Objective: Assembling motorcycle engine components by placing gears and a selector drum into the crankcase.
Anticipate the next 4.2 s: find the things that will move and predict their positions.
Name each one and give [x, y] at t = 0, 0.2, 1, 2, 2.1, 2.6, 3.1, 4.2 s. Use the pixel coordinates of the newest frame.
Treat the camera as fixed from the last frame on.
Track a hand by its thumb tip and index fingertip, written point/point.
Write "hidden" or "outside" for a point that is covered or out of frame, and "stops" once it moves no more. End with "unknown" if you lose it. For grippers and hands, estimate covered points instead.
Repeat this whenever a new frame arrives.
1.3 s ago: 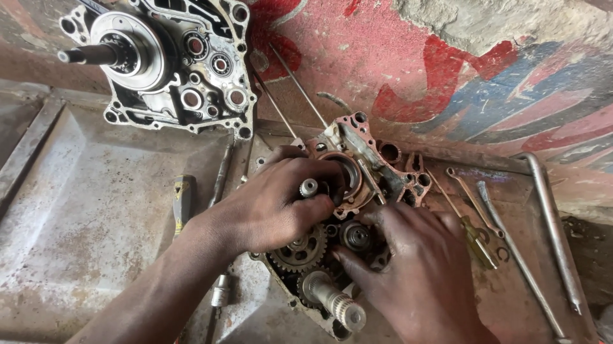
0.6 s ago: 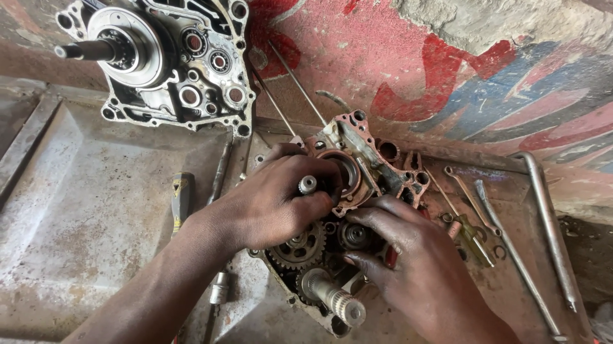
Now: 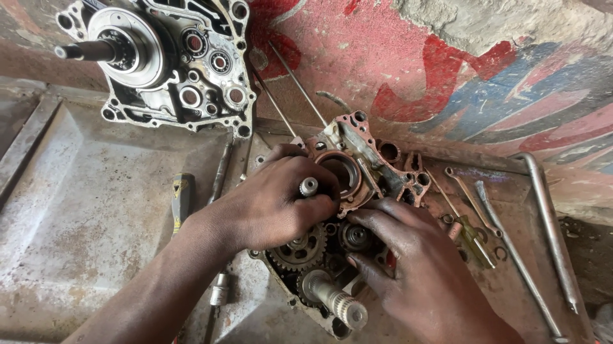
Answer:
left hand: [328, 206]/[339, 193] [330, 224]/[336, 219] [328, 222]/[321, 225] [329, 217]/[313, 226] [326, 213]/[316, 227] [327, 214]/[318, 223] [326, 213]/[303, 219] [325, 205]/[346, 174]
right hand: [359, 262]/[343, 218] [351, 257]/[344, 223] [351, 256]/[347, 226] [342, 260]/[355, 229] [343, 259]/[355, 228] [348, 262]/[347, 229] [351, 259]/[342, 224] [332, 244]/[324, 222]

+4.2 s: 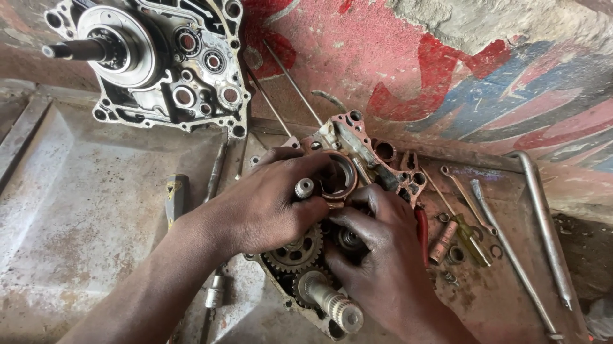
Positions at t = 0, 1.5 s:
left hand: [322, 205]/[342, 173] [322, 205]/[338, 185]

